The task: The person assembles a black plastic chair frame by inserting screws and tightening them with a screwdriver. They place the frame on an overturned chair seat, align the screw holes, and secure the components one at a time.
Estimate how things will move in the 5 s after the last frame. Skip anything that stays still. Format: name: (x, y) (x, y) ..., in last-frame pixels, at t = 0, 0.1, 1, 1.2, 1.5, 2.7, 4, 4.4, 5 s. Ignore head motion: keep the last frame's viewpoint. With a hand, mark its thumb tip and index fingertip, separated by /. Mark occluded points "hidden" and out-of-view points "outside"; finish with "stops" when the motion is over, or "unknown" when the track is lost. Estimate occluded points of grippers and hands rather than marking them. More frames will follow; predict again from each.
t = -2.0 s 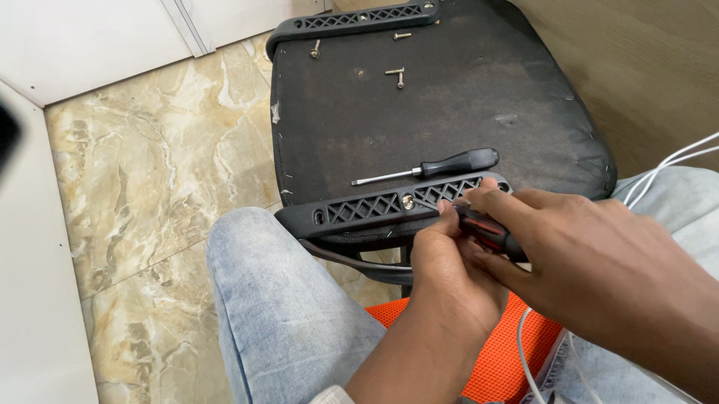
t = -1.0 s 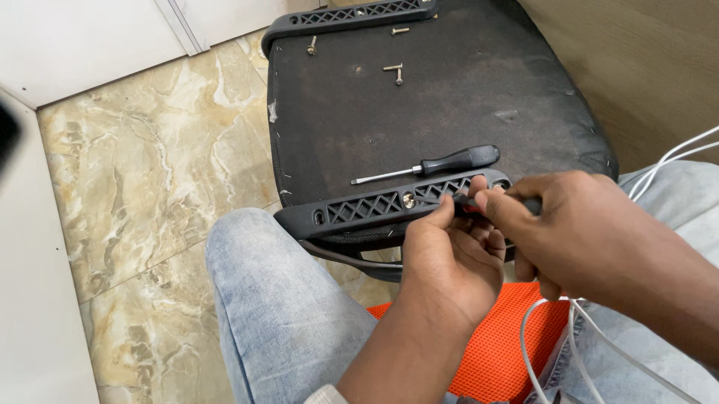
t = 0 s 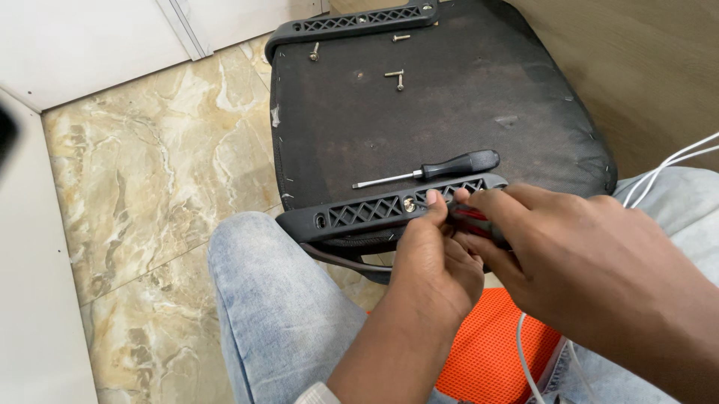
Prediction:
red and black screwdriver: (474, 218) (471, 205) (439, 134) (440, 134) (421, 141) (472, 205) (464, 210) (472, 218) (472, 220)
left hand: (430, 197)/(454, 202) (431, 191)/(457, 190) (411, 154)/(400, 120) (446, 163)/(424, 130) (442, 157)/(426, 134) (431, 187)/(469, 192) (438, 193)/(466, 196) (442, 195)/(490, 183) (437, 193)/(480, 183)
right hand: (464, 244)/(486, 209) (473, 226)/(508, 210) (419, 109)/(464, 65) (432, 115)/(461, 68) (443, 140)/(398, 106) (478, 237)/(488, 183) (461, 220)/(502, 224) (471, 241)/(472, 212) (464, 246)/(485, 217)

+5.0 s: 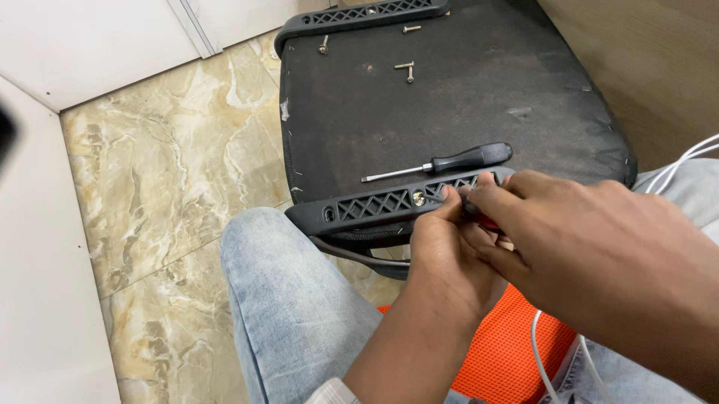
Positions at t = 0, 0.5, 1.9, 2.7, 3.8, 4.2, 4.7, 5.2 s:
red and black screwdriver: (483, 217) (479, 219) hidden hidden (494, 185) (490, 196) (489, 202) (484, 205)
silver screw: (418, 199) (421, 199) hidden hidden (445, 192) (440, 197) stops
left hand: (447, 190)/(492, 179) (440, 193)/(475, 186) (440, 190)/(469, 186) (442, 200)/(471, 186) (457, 172)/(492, 181) (453, 185)/(482, 193) (433, 209)/(470, 194) (440, 195)/(476, 189)
right hand: (476, 242)/(497, 213) (463, 242)/(490, 212) (498, 242)/(486, 204) (514, 251)/(481, 197) (532, 223)/(539, 188) (518, 231)/(535, 209) (498, 218)/(542, 211) (496, 228)/(518, 189)

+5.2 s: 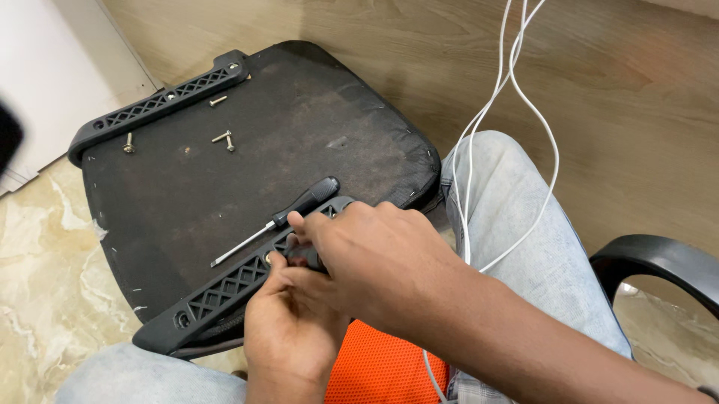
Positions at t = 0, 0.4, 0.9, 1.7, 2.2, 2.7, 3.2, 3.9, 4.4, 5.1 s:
red and black screwdriver: (302, 256) (300, 248) (295, 262) (294, 265) (298, 261) (365, 156) (423, 134) (420, 145) (417, 178) (407, 158)
black chair seat with plastic armrests: (262, 169) (262, 169) (262, 169) (262, 169) (262, 169) (262, 169) (275, 162) (289, 163) (300, 168) (286, 172)
silver screw: (270, 259) hidden hidden hidden (268, 263) (257, 267) stops
left hand: (272, 256)/(298, 241) (266, 259)/(289, 250) (266, 260)/(295, 240) (265, 265)/(301, 250) (265, 266)/(304, 261) (285, 241)/(242, 226) (307, 260)/(276, 232) (308, 271)/(279, 240) (275, 283)/(248, 247) (281, 286)/(248, 256)
right hand: (300, 281)/(320, 233) (315, 253)/(340, 242) (323, 270)/(336, 246) (297, 291)/(326, 257) (296, 290)/(336, 265) (367, 190)/(386, 185) (411, 151)/(419, 146) (411, 164)/(416, 155) (411, 195)/(423, 174) (405, 180)/(412, 155)

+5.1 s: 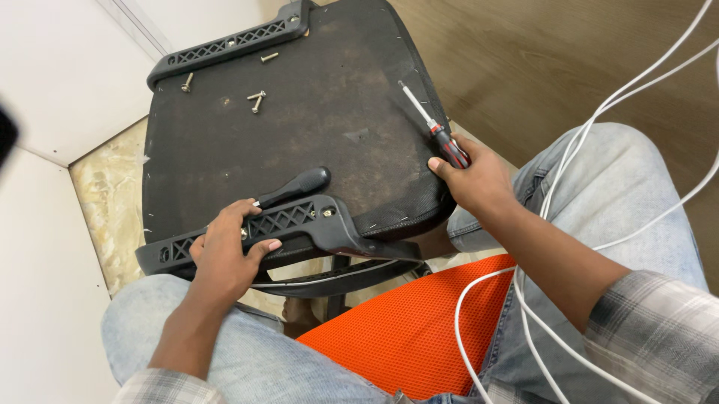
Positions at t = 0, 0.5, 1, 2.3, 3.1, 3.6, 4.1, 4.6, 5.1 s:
red and black screwdriver: (443, 138) (285, 191) (231, 177) (177, 176) (211, 173) (201, 153) (184, 170) (186, 175) (192, 184)
black chair seat with plastic armrests: (294, 137) (295, 135) (274, 142) stops
silver screw: (244, 232) (244, 232) (236, 225) (223, 232) (207, 231) (185, 230) (178, 236) (182, 240) (198, 238)
left hand: (278, 245)/(256, 210) (267, 245)/(241, 208) (240, 229)/(233, 217) (243, 231)/(234, 222) (244, 209)/(223, 191) (215, 187)/(210, 170) (213, 196)/(204, 172) (215, 188)/(187, 178) (222, 195)/(202, 175)
right hand: (432, 164)/(452, 135) (304, 214)/(303, 180) (222, 185)/(198, 149) (144, 181)/(105, 128) (178, 149)/(155, 118) (177, 163)/(148, 124) (184, 163)/(116, 127) (191, 187)/(120, 148) (192, 200)/(149, 149)

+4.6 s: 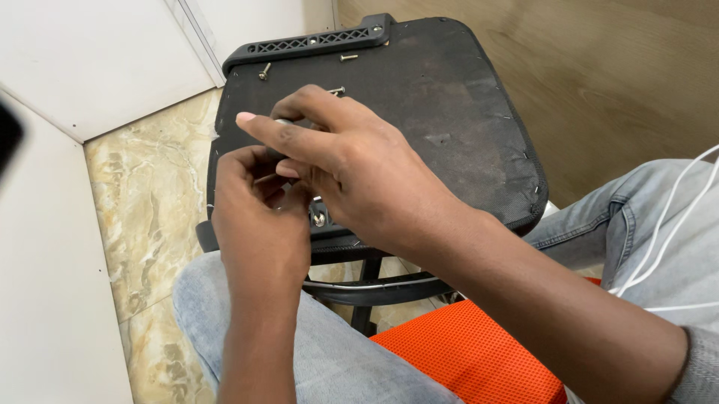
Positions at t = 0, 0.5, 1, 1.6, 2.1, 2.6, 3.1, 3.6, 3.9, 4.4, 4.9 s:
red and black screwdriver: (285, 155) (287, 165) (284, 158) (290, 157) (292, 169) (320, 153) (304, 154) (296, 163) (285, 183) (301, 141) (287, 166)
left hand: (304, 173)/(276, 159) (308, 181)/(291, 158) (304, 179)/(265, 133) (305, 178)/(273, 136) (306, 182)/(291, 148) (319, 174)/(297, 139) (316, 166)/(292, 142) (309, 183)/(292, 148) (307, 194)/(293, 161) (301, 176)/(287, 139) (299, 185)/(290, 144)
right hand: (295, 168)/(240, 119) (291, 181)/(260, 124) (296, 181)/(230, 109) (299, 168)/(262, 123) (289, 185)/(250, 137) (319, 160)/(268, 128) (308, 163)/(272, 108) (304, 186)/(267, 132) (296, 194)/(249, 149) (302, 170)/(250, 107) (291, 175)/(238, 134)

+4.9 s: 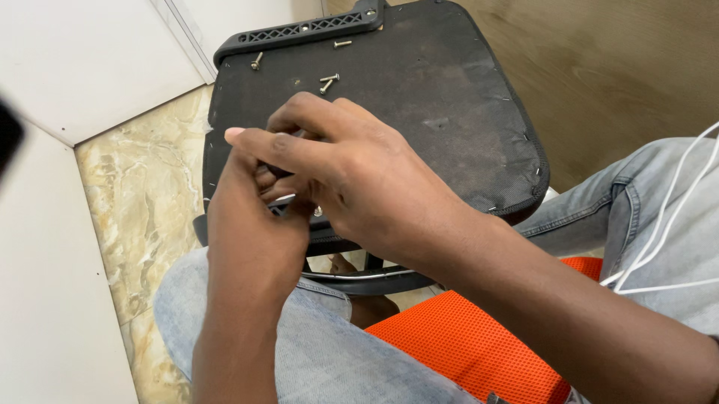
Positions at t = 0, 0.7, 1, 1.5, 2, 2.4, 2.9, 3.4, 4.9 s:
red and black screwdriver: (281, 168) (290, 162) (281, 182) (276, 153) (264, 151) (261, 165) (263, 155) (274, 165) (267, 150)
left hand: (294, 187)/(282, 145) (322, 200)/(318, 187) (314, 197)/(323, 191) (334, 192)/(315, 188) (326, 191)/(322, 190) (331, 189)/(321, 181) (329, 192)/(316, 182) (331, 199)/(323, 180) (330, 178)/(330, 177)
right hand: (285, 177)/(227, 138) (302, 185)/(227, 148) (316, 201)/(229, 155) (277, 177)/(204, 117) (303, 198)/(209, 119) (270, 197)/(208, 158) (261, 190)/(196, 135) (312, 186)/(224, 123) (296, 187)/(208, 138)

